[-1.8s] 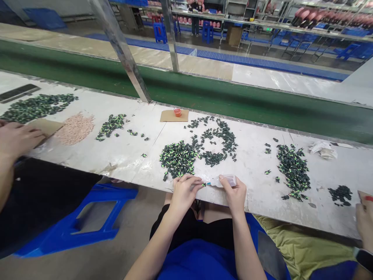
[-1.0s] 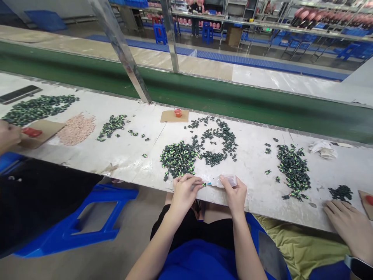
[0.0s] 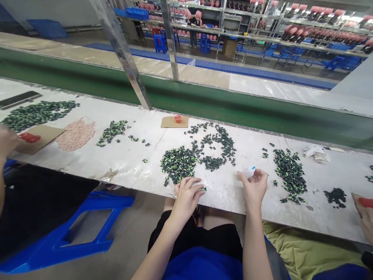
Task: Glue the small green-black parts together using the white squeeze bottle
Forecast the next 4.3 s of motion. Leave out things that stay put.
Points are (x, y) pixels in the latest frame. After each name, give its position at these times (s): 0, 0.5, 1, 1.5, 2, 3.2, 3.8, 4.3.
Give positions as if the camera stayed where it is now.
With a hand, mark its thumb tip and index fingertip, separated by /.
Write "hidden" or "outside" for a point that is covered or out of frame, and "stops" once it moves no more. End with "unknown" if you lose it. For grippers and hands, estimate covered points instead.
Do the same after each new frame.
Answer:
small green-black part: (204, 189) (203, 185) (199, 183) (202, 182) (204, 186) (210, 191) hidden hidden
small black part: hidden hidden (218, 167) (204, 181) (205, 184) (211, 190) hidden hidden
left hand: (201, 190)/(204, 188) (197, 186)/(202, 186) (195, 184)/(199, 183) (197, 183)/(202, 181) (199, 184)/(204, 185) (203, 188)/(212, 190) (191, 178)/(190, 174) (187, 175)/(197, 175)
right hand: (240, 170)/(254, 170) (217, 174)/(211, 174) (218, 169)/(213, 169) (205, 182)/(203, 182) (207, 187)/(206, 184) (211, 193)/(210, 189) (276, 185)/(278, 177) (238, 178)/(244, 175)

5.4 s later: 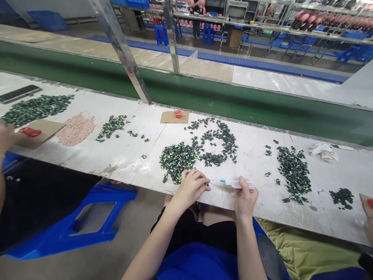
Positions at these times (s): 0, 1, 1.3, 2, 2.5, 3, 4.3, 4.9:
white squeeze bottle with blue tip: (238, 184) (226, 184) (226, 183) (226, 184) (242, 183) (248, 174) stops
small green-black part: (207, 184) (207, 185) (207, 185) (207, 185) (206, 184) (206, 185) (194, 182) (206, 179)
small black part: hidden hidden hidden hidden hidden hidden (218, 153) (209, 178)
left hand: (209, 186)/(209, 184) (204, 184)/(206, 182) (204, 183)/(206, 182) (205, 184)/(206, 183) (205, 184)/(205, 183) (203, 184)/(206, 184) (191, 183)/(195, 181) (203, 179)/(206, 177)
right hand: (240, 177)/(237, 186) (224, 178)/(223, 184) (224, 177)/(224, 185) (224, 178)/(224, 186) (244, 178)/(241, 181) (240, 174)/(260, 172) (220, 157)/(215, 156) (212, 180)/(205, 175)

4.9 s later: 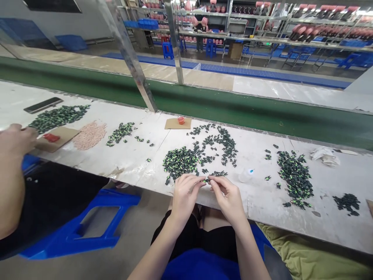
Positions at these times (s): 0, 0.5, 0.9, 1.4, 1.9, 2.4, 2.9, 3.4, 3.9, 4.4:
white squeeze bottle with blue tip: (247, 176) (247, 176) (247, 176) (247, 176) (247, 176) (246, 180) (237, 188) (228, 186) stops
small green-black part: (206, 180) (226, 182) (233, 187) (219, 197) hidden hidden hidden hidden hidden hidden
small black part: (209, 180) (227, 181) (233, 185) (220, 197) hidden hidden hidden hidden hidden hidden
left hand: (203, 181)/(206, 179) (221, 179)/(227, 181) (226, 178)/(234, 183) (214, 195)/(221, 198) (193, 172)/(197, 174) (202, 176)/(205, 177) (204, 187)/(208, 184) (203, 183)/(205, 184) stops
right hand: (211, 182)/(205, 177) (230, 184)/(222, 182) (234, 187)/(231, 189) (218, 200)/(217, 204) (276, 188)/(291, 187) (236, 179)/(244, 180) (235, 186)/(232, 186) (226, 180)/(226, 189) stops

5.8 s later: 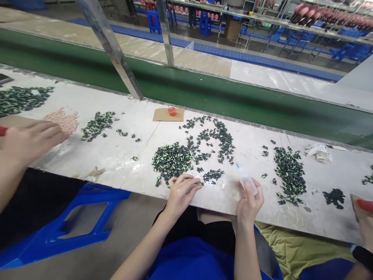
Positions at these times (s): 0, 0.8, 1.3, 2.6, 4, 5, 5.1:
white squeeze bottle with blue tip: (247, 181) (248, 173) (248, 173) (248, 173) (246, 175) (226, 189) (226, 189)
small green-black part: (201, 184) (200, 185) (200, 184) (210, 189) hidden hidden hidden
left hand: (199, 183)/(200, 184) (196, 170)/(201, 175) (197, 184)/(201, 182) (203, 186)/(209, 188) (186, 168)/(196, 171) (198, 184)/(203, 177) (199, 184)/(203, 177)
right hand: (246, 182)/(248, 180) (219, 185)/(225, 178) (215, 183)/(212, 181) (211, 191)/(211, 184) (236, 174)/(247, 170) (223, 183)/(223, 193) (222, 183)/(222, 192)

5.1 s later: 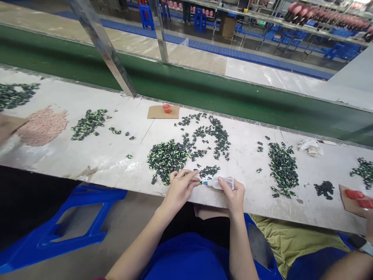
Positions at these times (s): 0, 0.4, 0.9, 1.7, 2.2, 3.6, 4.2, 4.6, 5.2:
white squeeze bottle with blue tip: (222, 184) (222, 183) (222, 183) (225, 183) (249, 174) (245, 171) stops
small green-black part: (200, 182) (201, 182) (201, 182) (200, 183) (199, 183) (202, 183) (206, 186) (212, 192) hidden
small black part: hidden hidden hidden hidden hidden (204, 184) (208, 185) (213, 191) hidden
left hand: (196, 180)/(200, 173) (196, 181)/(201, 173) (196, 181)/(200, 176) (195, 182)/(199, 176) (193, 168)/(197, 171) (195, 182)/(202, 183) (199, 182)/(207, 185) (205, 190)/(214, 191) (182, 174)/(191, 179)
right hand: (219, 178)/(219, 187) (219, 177)/(219, 187) (220, 178)/(222, 189) (225, 178)/(223, 185) (239, 170)/(253, 167) (206, 185)/(204, 185) (208, 188)/(208, 187) (212, 193)/(211, 192) (235, 174)/(248, 166)

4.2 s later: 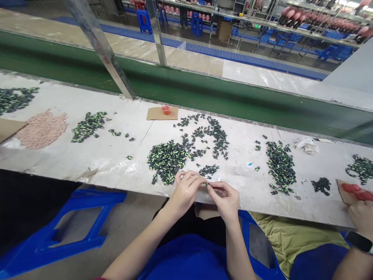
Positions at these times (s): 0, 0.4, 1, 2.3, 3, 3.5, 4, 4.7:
white squeeze bottle with blue tip: (244, 169) (244, 169) (244, 169) (223, 185) (222, 185) (223, 185) (222, 185) (243, 169)
small green-black part: (206, 184) (211, 191) hidden hidden hidden hidden hidden hidden
left hand: (199, 180)/(207, 184) (205, 188)/(214, 189) (182, 173)/(190, 178) (198, 183)/(197, 179) (198, 183)/(198, 180) (198, 183)/(198, 180) (198, 182)/(198, 179) (194, 164)/(199, 166)
right hand: (208, 186)/(208, 185) (211, 191)/(211, 190) (234, 172)/(247, 164) (220, 182)/(220, 188) (219, 182)/(218, 187) (221, 181)/(221, 189) (220, 181)/(222, 193) (233, 166)/(245, 162)

